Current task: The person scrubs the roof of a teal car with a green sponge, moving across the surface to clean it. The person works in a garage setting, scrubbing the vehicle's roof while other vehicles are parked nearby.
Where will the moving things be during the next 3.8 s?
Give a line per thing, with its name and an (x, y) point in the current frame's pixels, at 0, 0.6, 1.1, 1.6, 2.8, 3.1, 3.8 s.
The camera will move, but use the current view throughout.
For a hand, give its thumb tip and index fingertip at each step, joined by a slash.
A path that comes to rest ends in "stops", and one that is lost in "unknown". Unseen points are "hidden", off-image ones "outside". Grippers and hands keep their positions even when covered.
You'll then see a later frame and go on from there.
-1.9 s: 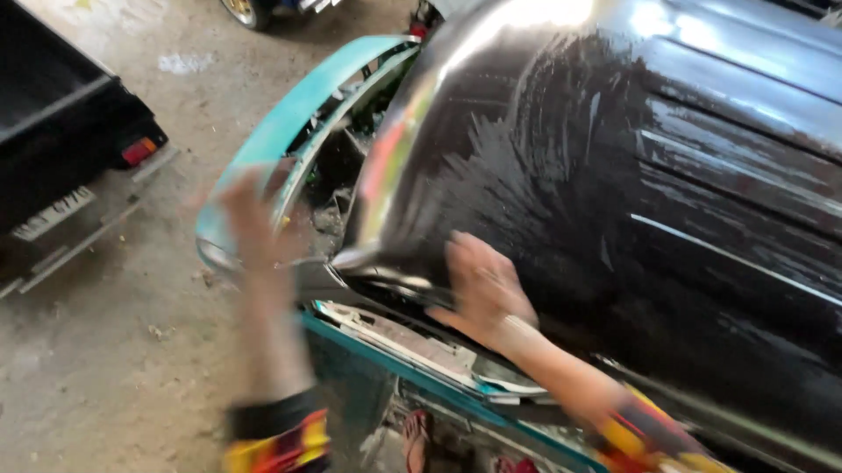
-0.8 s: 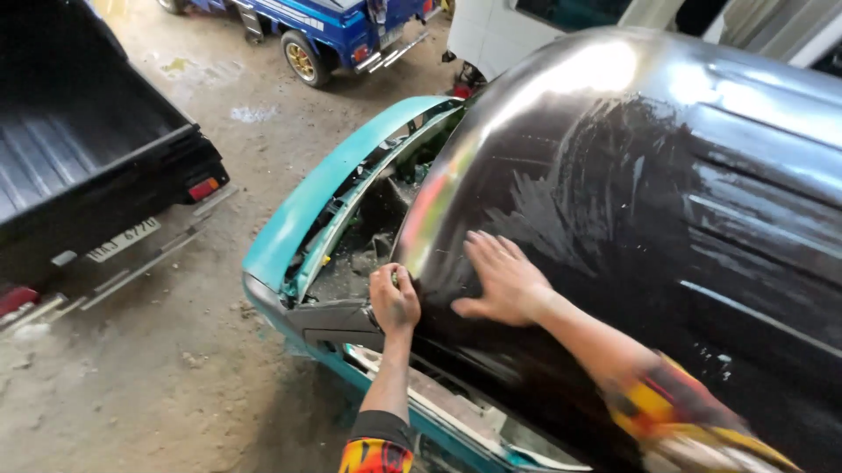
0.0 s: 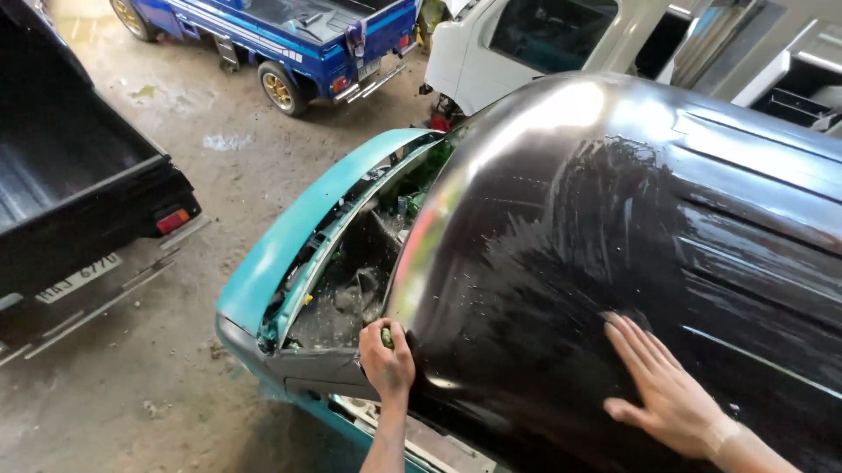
small dark sandpaper piece: (628, 323) (599, 308) (602, 305) (577, 289) hidden hidden hidden
right hand: (602, 408)/(609, 326) (592, 390)/(586, 317) (587, 387)/(586, 313) (570, 379)/(563, 301) (575, 235)/(573, 199) (530, 251)/(529, 201) (548, 281)/(535, 228)

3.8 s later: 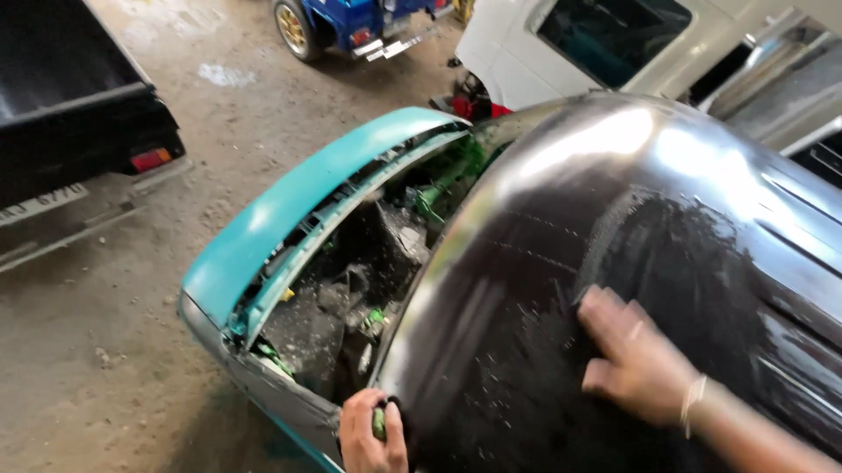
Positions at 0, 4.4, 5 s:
green sponge: (379, 422) hidden outside
right hand: (586, 375)/(584, 308) outside (781, 391)/(780, 372)

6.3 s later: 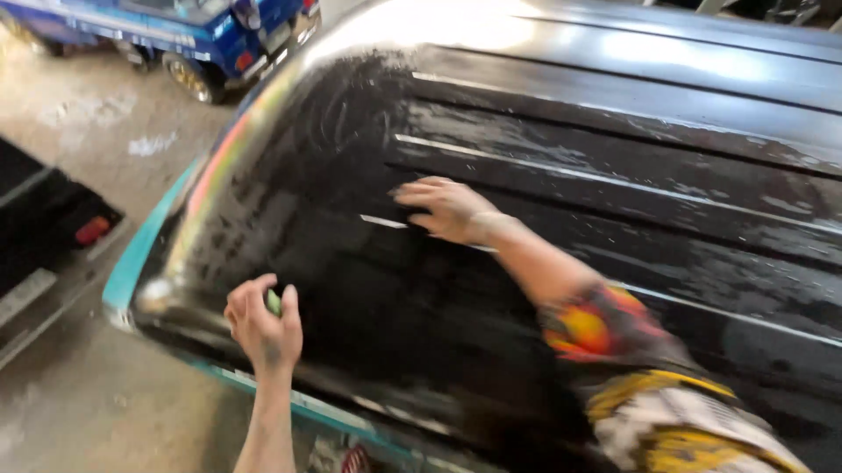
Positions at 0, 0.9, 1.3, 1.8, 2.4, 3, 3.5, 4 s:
green sponge: (274, 302) (275, 304) (288, 297) (281, 312) (375, 311) (392, 324) (390, 328) (602, 331)
small dark sandpaper piece: hidden (450, 219) (447, 241) (442, 271) (565, 309) (762, 342) outside (630, 303)
left hand: (286, 292)/(274, 282) (280, 293)/(276, 284) (299, 290)/(288, 279) (291, 298)/(282, 285) (384, 302)/(367, 286) (409, 314)/(392, 297) (403, 320)/(389, 300) (616, 327)/(612, 301)
right hand: (418, 220)/(403, 199) (431, 275)/(429, 233) (713, 430)/(706, 374) (440, 341)/(421, 292) (574, 385)/(558, 362) (682, 380)/(676, 318) outside (628, 300)/(624, 282)

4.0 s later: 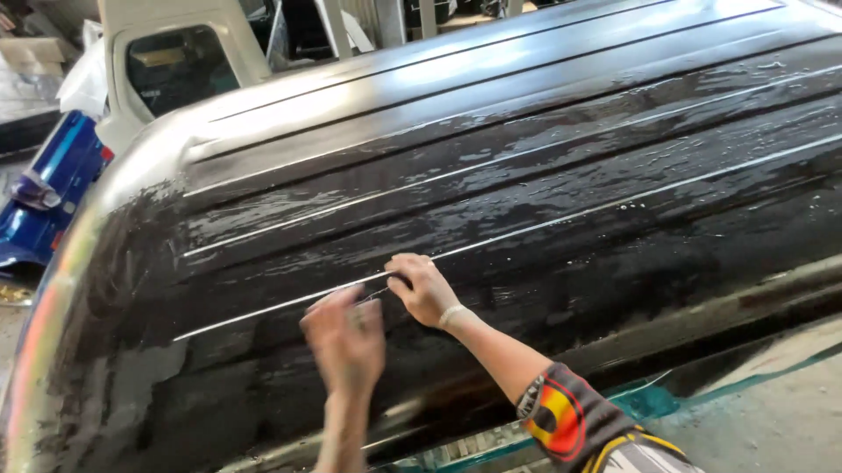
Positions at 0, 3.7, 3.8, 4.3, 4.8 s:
green sponge: (358, 315) outside outside outside outside
left hand: (366, 307)/(353, 291) (500, 163)/(477, 147) (535, 147)/(507, 143) (677, 102)/(665, 87) (739, 73)/(719, 68)
right hand: (394, 278)/(388, 267) (819, 159)/(830, 139) outside outside outside

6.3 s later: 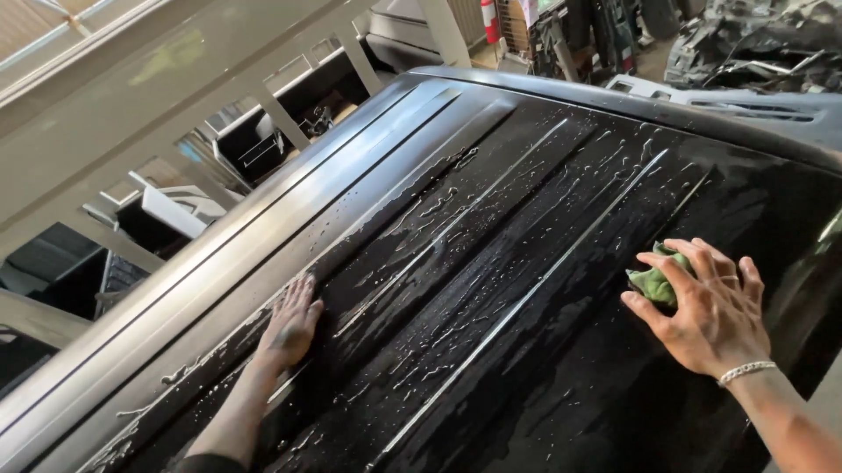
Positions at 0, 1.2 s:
left hand: (333, 283)/(324, 260) (245, 342)/(237, 326)
right hand: (628, 300)/(639, 264) (642, 286)/(651, 254)

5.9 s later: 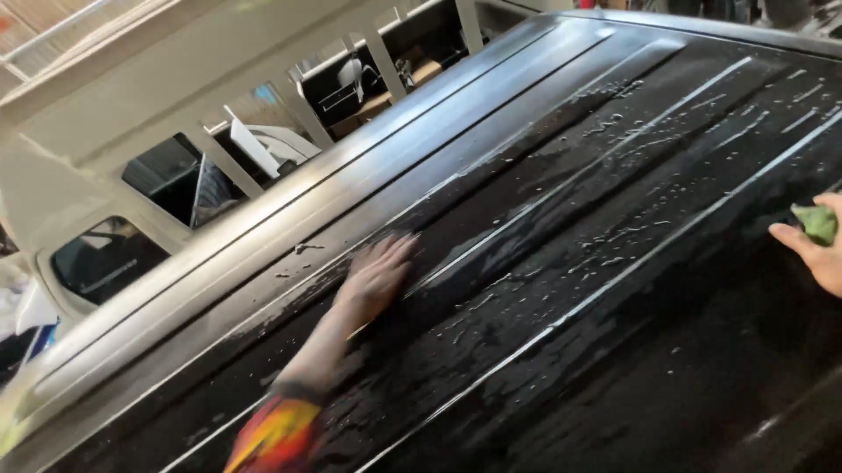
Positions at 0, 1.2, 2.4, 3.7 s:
left hand: (408, 268)/(415, 244) (570, 179)/(569, 159) (480, 314)/(458, 279) (659, 197)/(660, 169)

